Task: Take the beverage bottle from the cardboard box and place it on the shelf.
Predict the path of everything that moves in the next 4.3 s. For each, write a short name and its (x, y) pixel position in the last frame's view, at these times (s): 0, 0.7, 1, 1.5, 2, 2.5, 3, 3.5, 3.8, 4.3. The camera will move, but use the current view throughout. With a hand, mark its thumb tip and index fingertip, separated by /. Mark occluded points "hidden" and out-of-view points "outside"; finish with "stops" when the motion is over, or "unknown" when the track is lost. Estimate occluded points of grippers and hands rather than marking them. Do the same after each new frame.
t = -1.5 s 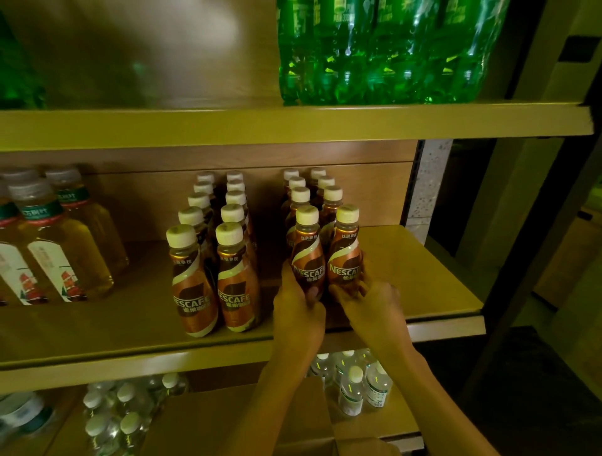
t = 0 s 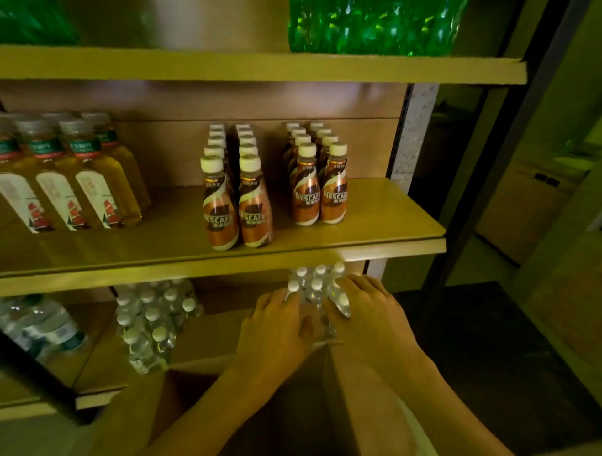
brown Nescafe coffee bottle: hidden outside outside outside outside (255, 344) (319, 228) (315, 192) (315, 190) (311, 194)
brown Nescafe coffee bottle: hidden outside outside outside outside (288, 341) (358, 229) (346, 193) (347, 191) (341, 194)
left hand: (313, 314)/(302, 291) (208, 435)/(209, 410) outside/(206, 433) outside outside (273, 374)/(272, 350) (328, 255)/(316, 228) (324, 214)/(309, 194) (329, 216)/(306, 190) (323, 228)/(298, 206)
right hand: (324, 300)/(333, 281) (257, 418)/(255, 398) outside/(257, 436) outside outside (287, 362)/(292, 336) (350, 245)/(353, 224) (336, 204)/(340, 193) (336, 206)/(347, 186) (328, 231)/(355, 200)

